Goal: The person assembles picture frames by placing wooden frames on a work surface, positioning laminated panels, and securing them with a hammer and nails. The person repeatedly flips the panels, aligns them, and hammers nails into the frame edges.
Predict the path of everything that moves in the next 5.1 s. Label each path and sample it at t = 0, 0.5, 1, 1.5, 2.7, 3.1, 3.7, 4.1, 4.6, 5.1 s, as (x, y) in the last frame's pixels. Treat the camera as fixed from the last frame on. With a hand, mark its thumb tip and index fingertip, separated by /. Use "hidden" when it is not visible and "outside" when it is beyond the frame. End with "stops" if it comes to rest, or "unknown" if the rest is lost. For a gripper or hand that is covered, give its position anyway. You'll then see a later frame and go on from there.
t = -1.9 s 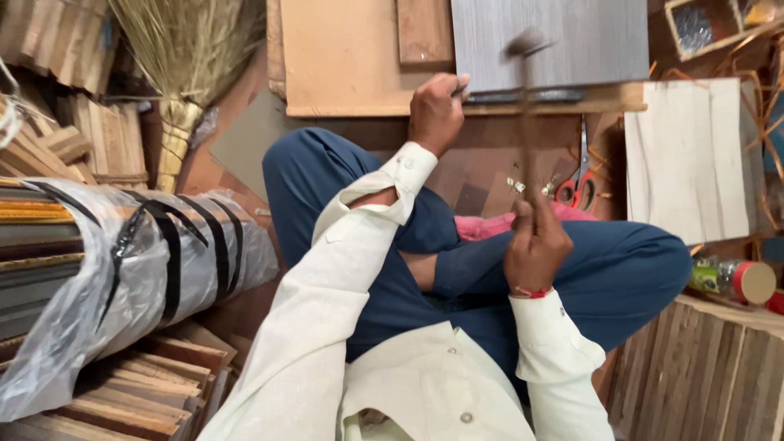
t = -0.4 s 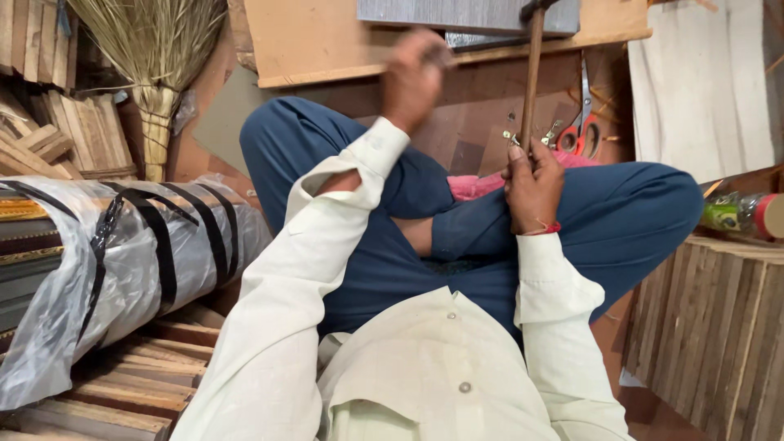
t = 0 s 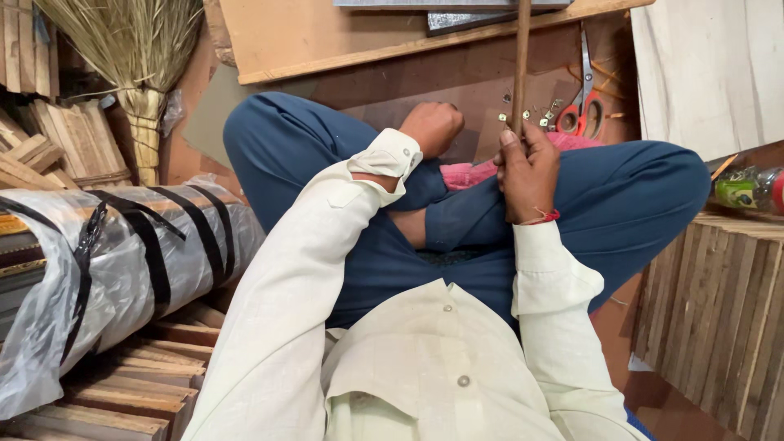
wooden-handled hammer: (521, 76) (512, 73) (512, 73) (508, 71) (528, 54) (503, 57) (496, 81) (440, 184) (446, 197) (446, 197)
grey laminated panel: (447, 4) (447, 4) outside outside outside outside outside outside outside (485, 15)
left hand: (444, 135)/(446, 135) (457, 100)/(465, 100) outside outside outside outside outside outside (483, 87)/(484, 86) outside
right hand: (506, 131)/(501, 128) (500, 134)/(500, 124) (501, 134)/(500, 125) (501, 133)/(503, 127) (522, 136)/(528, 107) (507, 136)/(515, 116) (501, 142)/(501, 143) (448, 195)/(437, 186) (512, 73)/(506, 72) (595, 99)/(577, 72)

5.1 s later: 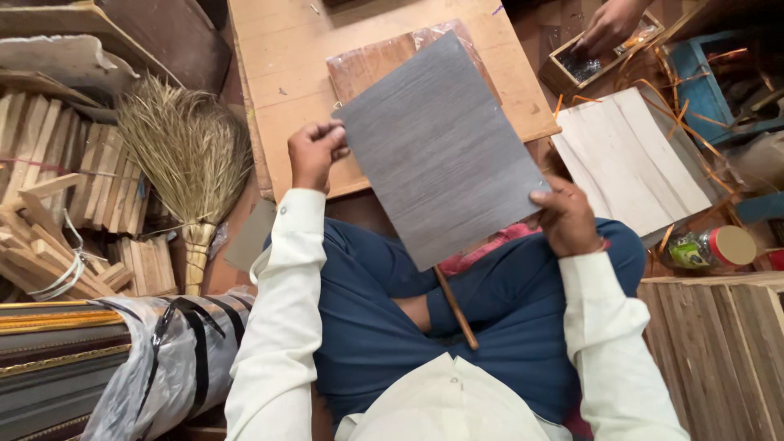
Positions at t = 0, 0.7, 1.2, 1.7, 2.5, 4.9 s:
grey laminated panel: (441, 149) (419, 105) (422, 108) (427, 101) (402, 98) (399, 104)
left hand: (343, 127)/(337, 118) (344, 140)/(339, 133) (352, 158)/(347, 154) (362, 151)/(357, 150) (331, 150)/(330, 152) (459, 133)/(465, 126)
right hand: (537, 194)/(521, 178) (496, 159)/(497, 145) (508, 146)/(513, 137) (513, 138)/(519, 130) (479, 122)/(484, 125) unknown

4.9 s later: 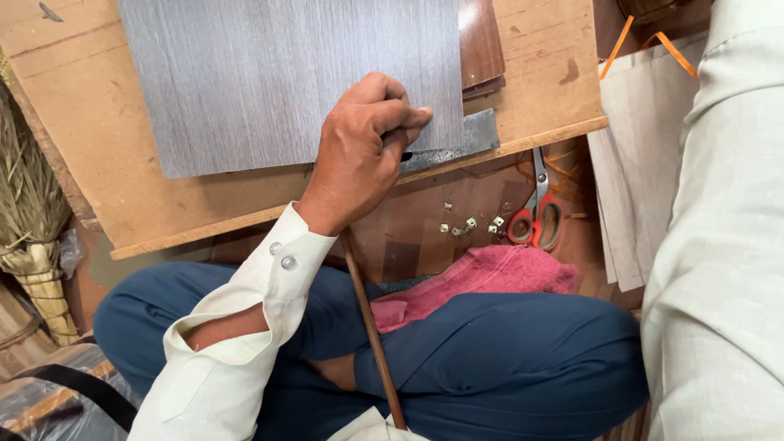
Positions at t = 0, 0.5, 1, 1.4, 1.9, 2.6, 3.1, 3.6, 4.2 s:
wooden-handled hammer: (369, 318) (369, 318) (369, 318) (369, 318) (369, 318) (369, 318) (369, 318) (369, 318) (387, 324)
grey laminated panel: (292, 67) (293, 68) (297, 64) (306, 70) (349, 79) (396, 69) (338, 63) (311, 44) (307, 55)
handful of small nails: hidden hidden outside outside (420, 239) hidden hidden (376, 245) (376, 245)
left hand: (413, 127)/(425, 117) (416, 123)/(422, 117) (417, 114)/(425, 111) (423, 105)/(427, 102) (447, 71)/(458, 66) (458, 64)/(466, 56) (444, 64)/(461, 56) (444, 109)/(447, 95) (434, 97)/(441, 96)

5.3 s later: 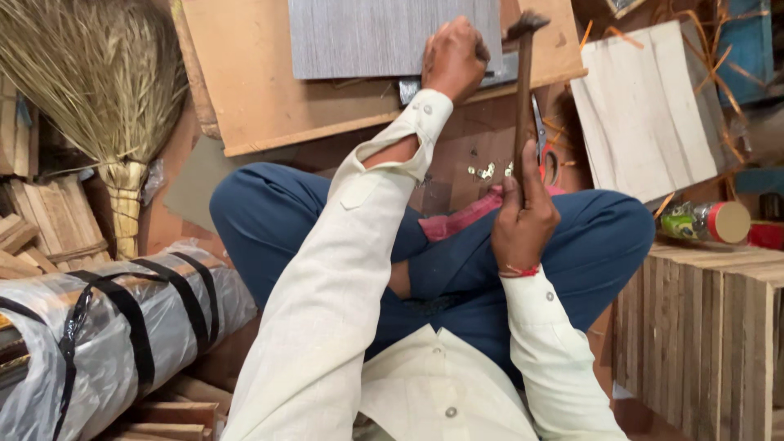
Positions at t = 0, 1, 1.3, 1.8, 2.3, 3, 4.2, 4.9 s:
wooden-handled hammer: (523, 116) (551, 109) (534, 109) (498, 131) (488, 134) (488, 132) (485, 132) (476, 134)
grey laminated panel: (392, 33) (392, 39) (393, 45) (397, 24) (436, 46) (435, 47) (434, 32) (436, 37)
left hand: (477, 54)/(479, 60) (465, 43)/(468, 42) (470, 40)/(472, 38) (306, 60)/(288, 48) (350, 83)/(345, 76) (418, 168)/(421, 168) (430, 59)/(434, 61) (439, 64)/(441, 65)
right hand: (507, 180)/(525, 144) (508, 175)/(530, 143) (509, 178)/(529, 145) (491, 172)/(506, 140) (487, 175)/(499, 140) (482, 175)/(494, 142) (479, 179)/(493, 143) (486, 184)/(497, 150)

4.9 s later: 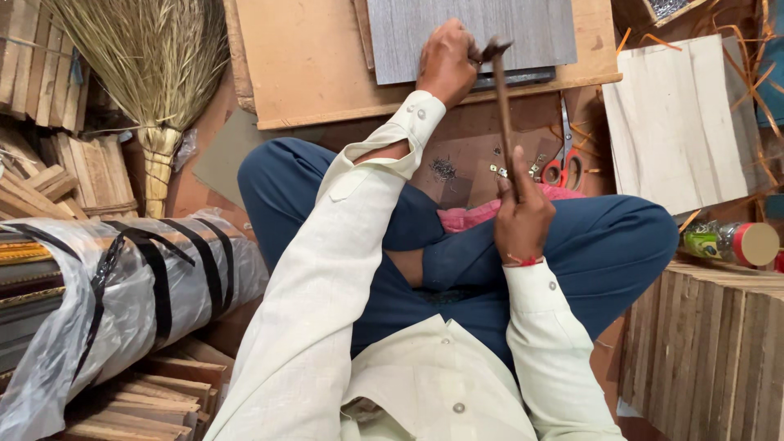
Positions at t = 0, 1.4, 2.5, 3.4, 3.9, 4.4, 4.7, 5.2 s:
grey laminated panel: (472, 31) (472, 31) (513, 46) (513, 46) (521, 27) (524, 35) stops
left hand: (472, 60)/(474, 61) (459, 59)/(464, 41) (454, 150)/(457, 145) (458, 136)/(465, 127) (420, 71)/(421, 69) (438, 64)/(441, 64) (440, 67)/(442, 62) (445, 71)/(446, 67)
right hand: (508, 180)/(523, 146) (512, 179)/(526, 147) (501, 179)/(514, 146) (496, 176)/(510, 144) (494, 176)/(507, 144) (495, 178)/(508, 145) (495, 178)/(507, 146) (495, 186)/(508, 152)

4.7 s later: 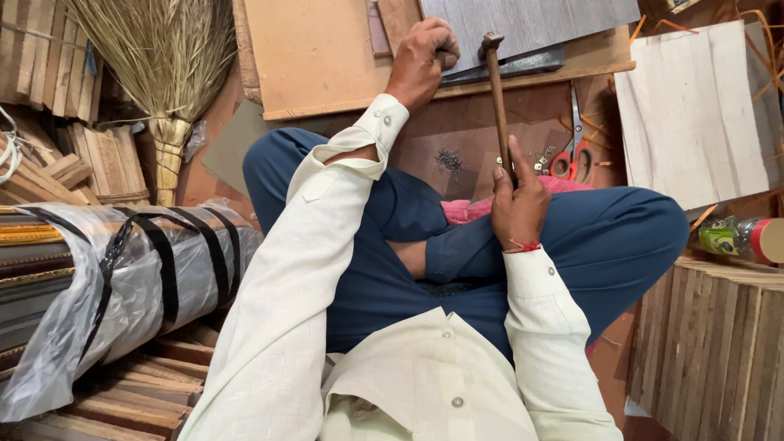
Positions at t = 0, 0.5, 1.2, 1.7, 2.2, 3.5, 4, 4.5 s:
wooden-handled hammer: (500, 116) (496, 119) (488, 129) (513, 107) (473, 129) (465, 190) (453, 192) (453, 192)
grey laminated panel: (527, 25) (527, 24) (525, 18) (524, 21) (522, 14) outside (451, 38) (449, 34)
left hand: (446, 57)/(448, 52) (451, 61)/(452, 57) (452, 61)/(453, 58) (455, 70)/(457, 38) (453, 73)/(452, 20) (443, 62)/(455, 46) (343, 57)/(336, 44) (358, 55)/(350, 42)
right hand: (500, 170)/(513, 138) (500, 177)/(513, 143) (497, 180)/(509, 147) (508, 180)/(527, 145) (492, 180)/(505, 145) (485, 187)/(483, 179) (575, 118)/(576, 115) (507, 148)/(515, 143)

